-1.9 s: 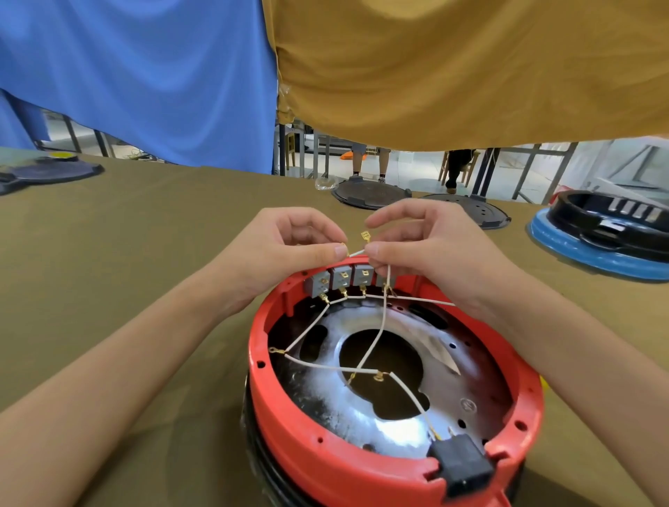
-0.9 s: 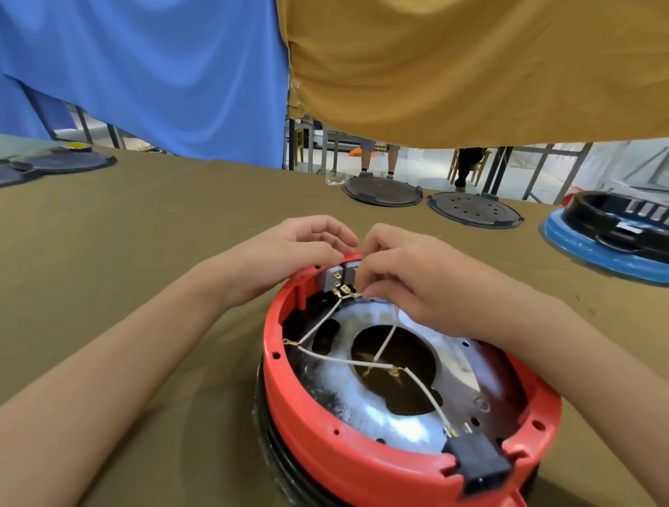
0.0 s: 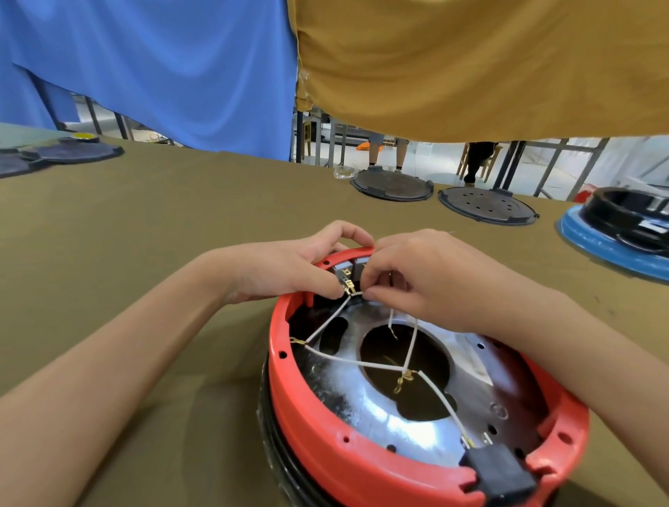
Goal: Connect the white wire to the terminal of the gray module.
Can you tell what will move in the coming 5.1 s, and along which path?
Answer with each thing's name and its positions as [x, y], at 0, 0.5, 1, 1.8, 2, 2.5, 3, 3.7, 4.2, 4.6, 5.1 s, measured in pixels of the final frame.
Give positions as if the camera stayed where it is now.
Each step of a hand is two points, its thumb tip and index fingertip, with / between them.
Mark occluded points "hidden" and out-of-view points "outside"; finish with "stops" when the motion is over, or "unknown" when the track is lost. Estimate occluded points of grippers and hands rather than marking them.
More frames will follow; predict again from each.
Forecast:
left hand: [344, 295]/[376, 249] [347, 293]/[377, 248] [343, 278]/[375, 250] [346, 282]/[377, 248] [347, 284]/[378, 248] [357, 292]/[367, 290] [354, 293]/[360, 296] [361, 289]/[368, 277] [354, 285]/[373, 246] [352, 288]/[374, 246] [350, 285]/[360, 263]
right hand: [362, 290]/[359, 296] [361, 283]/[359, 292] [355, 280]/[359, 286] [375, 288]/[381, 302] [376, 292]/[389, 307] [378, 290]/[377, 298] [377, 287]/[374, 296] [377, 285]/[375, 295] [376, 283]/[375, 290] [374, 276]/[373, 285] [377, 279]/[378, 288]

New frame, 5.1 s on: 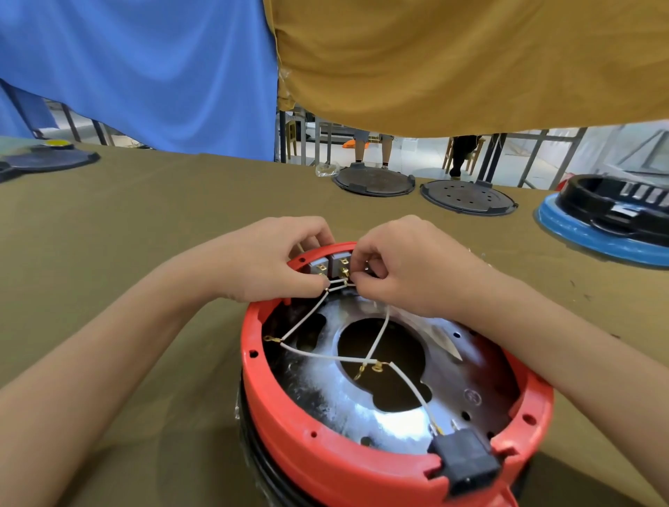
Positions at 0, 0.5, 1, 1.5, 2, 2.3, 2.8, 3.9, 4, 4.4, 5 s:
white jumper wire with several brass terminals: [342, 280] [340, 281] [336, 280] [337, 279] [343, 280] [343, 281] [340, 279] [338, 278] [339, 280] [378, 274] [378, 274]
left hand: [327, 282]/[337, 259] [323, 284]/[339, 260] [321, 280]/[336, 260] [321, 279]/[336, 260] [320, 280]/[337, 259] [322, 280]/[335, 260] [323, 281]/[335, 258] [322, 278]/[330, 257] [321, 278]/[330, 257] [326, 257]/[353, 243] [346, 255]/[378, 249]
right hand: [354, 274]/[355, 283] [345, 278]/[353, 270] [345, 265]/[348, 274] [338, 268]/[339, 272] [350, 270]/[342, 235] [350, 271]/[340, 247] [343, 273]/[349, 262] [342, 268]/[346, 266] [341, 270]/[344, 264] [478, 218]/[469, 224] [518, 296]/[538, 303]

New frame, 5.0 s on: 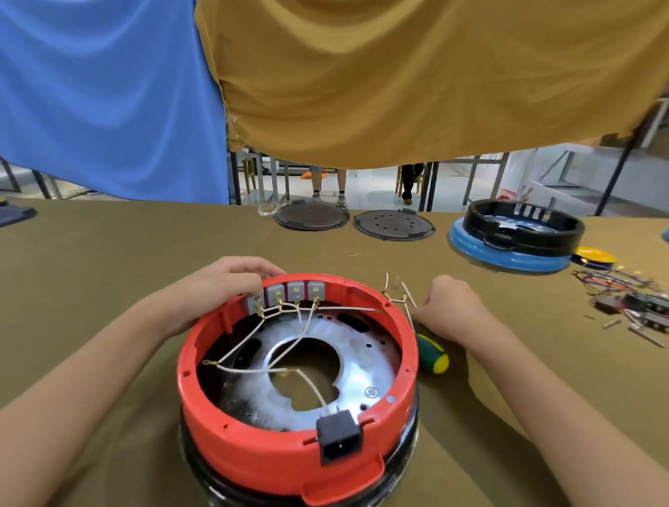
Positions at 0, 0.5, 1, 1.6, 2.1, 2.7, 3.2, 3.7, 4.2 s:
white wire with spade and ring terminals: [410, 296] [336, 268] [281, 282] [297, 281] [299, 276] [326, 278] [318, 270] [309, 279] [304, 317]
left hand: [260, 293]/[291, 284] [267, 257]/[277, 255] [265, 259]/[277, 251] [277, 266]/[275, 257] [287, 284]/[289, 264] [284, 277]/[285, 265] [264, 271]/[266, 262] [266, 272]/[273, 264] [275, 280]/[285, 272]
right hand: [421, 310]/[433, 315] [357, 283]/[359, 292] [298, 304]/[301, 314] [301, 298]/[299, 298] [294, 286]/[292, 277] [324, 251]/[309, 269] [355, 255]/[334, 253] [326, 283]/[321, 266] [307, 296]/[300, 293]

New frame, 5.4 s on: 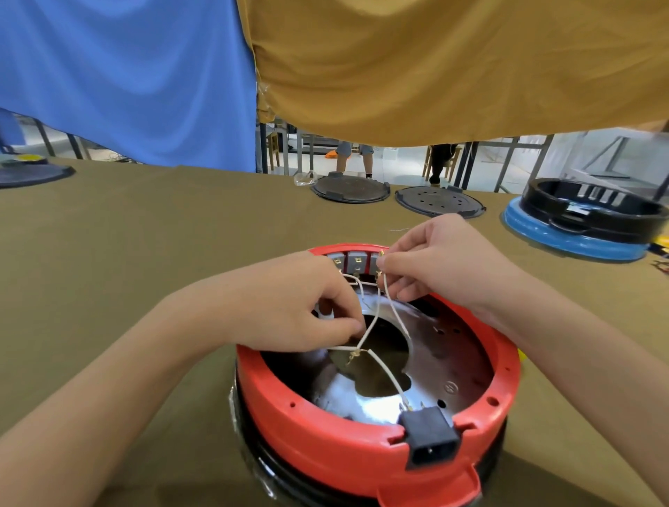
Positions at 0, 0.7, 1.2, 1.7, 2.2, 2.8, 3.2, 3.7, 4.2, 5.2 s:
round red appliance housing: [377, 370] [379, 367] [383, 369] [382, 368] [384, 368] [386, 368] [384, 367] [386, 367] [346, 349] [365, 328]
white wire with spade and ring terminals: [395, 312] [393, 307] [391, 289] [377, 290] [372, 297] [376, 323] [381, 323] [393, 319] [354, 216] [307, 300]
left hand: [362, 321]/[367, 338] [326, 261]/[344, 242] [325, 269]/[347, 245] [324, 270]/[347, 245] [325, 267]/[348, 246] [327, 268]/[349, 246] [327, 271]/[348, 248] [324, 270]/[347, 248] [325, 245]/[315, 217] [284, 259]/[309, 233]
right hand: [380, 265]/[382, 274] [365, 272]/[374, 289] [369, 280]/[372, 293] [363, 277]/[365, 289] [361, 281]/[373, 287] [372, 277]/[380, 298] [368, 281]/[372, 292] [382, 283]/[383, 285] [373, 228]/[357, 224] [310, 326]/[304, 328]

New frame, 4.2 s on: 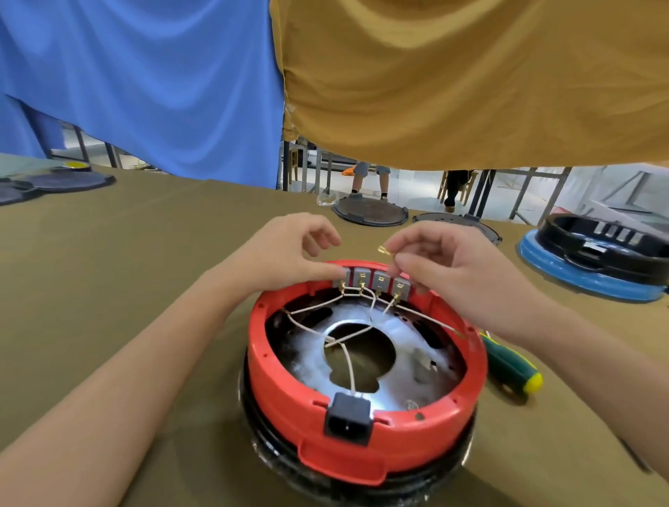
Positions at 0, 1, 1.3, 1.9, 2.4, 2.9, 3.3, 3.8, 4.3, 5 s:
round red appliance housing: [367, 368] [384, 351] [385, 353] [387, 353] [389, 353] [383, 356] [385, 353] [379, 353] [343, 353] [347, 348]
white wire with spade and ring terminals: [391, 254] [347, 324] [341, 339] [334, 346] [333, 345] [342, 333] [350, 317] [359, 317] stops
branched white wire harness: hidden hidden hidden hidden hidden hidden hidden hidden [476, 305] [514, 313]
left hand: [352, 270]/[343, 243] [311, 278]/[335, 256] [310, 279]/[337, 257] [311, 282]/[337, 259] [312, 279]/[332, 254] [314, 280]/[332, 256] [307, 281]/[332, 257] [306, 281]/[333, 258] [293, 278]/[326, 250] [293, 281]/[323, 260]
right hand: [399, 258]/[384, 254] [337, 345]/[334, 346] [340, 350]/[335, 353] [338, 350]/[333, 355] [338, 350]/[325, 352] [335, 347]/[330, 359] [373, 298]/[359, 292] [401, 250]/[393, 253] [471, 292]/[476, 292] [464, 276]/[470, 284]

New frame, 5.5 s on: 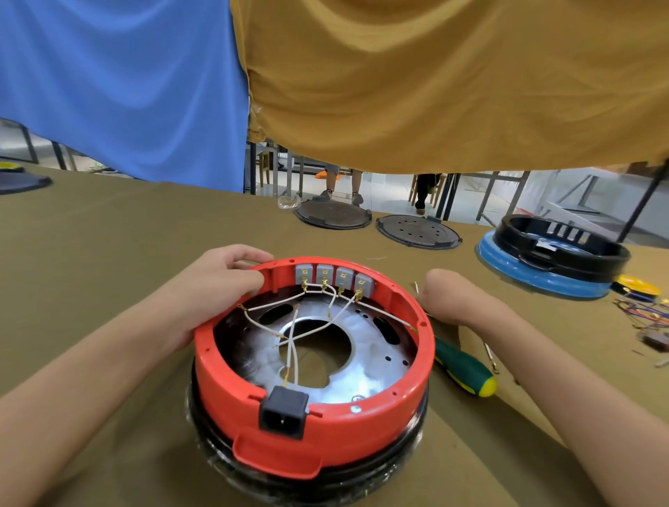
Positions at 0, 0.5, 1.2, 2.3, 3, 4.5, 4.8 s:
round red appliance housing: [314, 362] [317, 360] [326, 358] [329, 362] [335, 370] [334, 402] [334, 406]
short white wire with brass terminals: [416, 289] [397, 229] [322, 256] [338, 292] [329, 316] [242, 423] [233, 429]
left hand: [251, 290]/[279, 266] [251, 290]/[279, 266] [249, 289]/[284, 263] [252, 289]/[285, 264] [256, 291]/[289, 267] [261, 300]/[296, 277] [263, 299]/[295, 276]
right hand: [414, 293]/[428, 304] [399, 239]/[401, 233] [337, 273]/[323, 257] [323, 308]/[318, 302] [316, 326]/[305, 333] [253, 418]/[246, 413] [239, 429]/[232, 427]

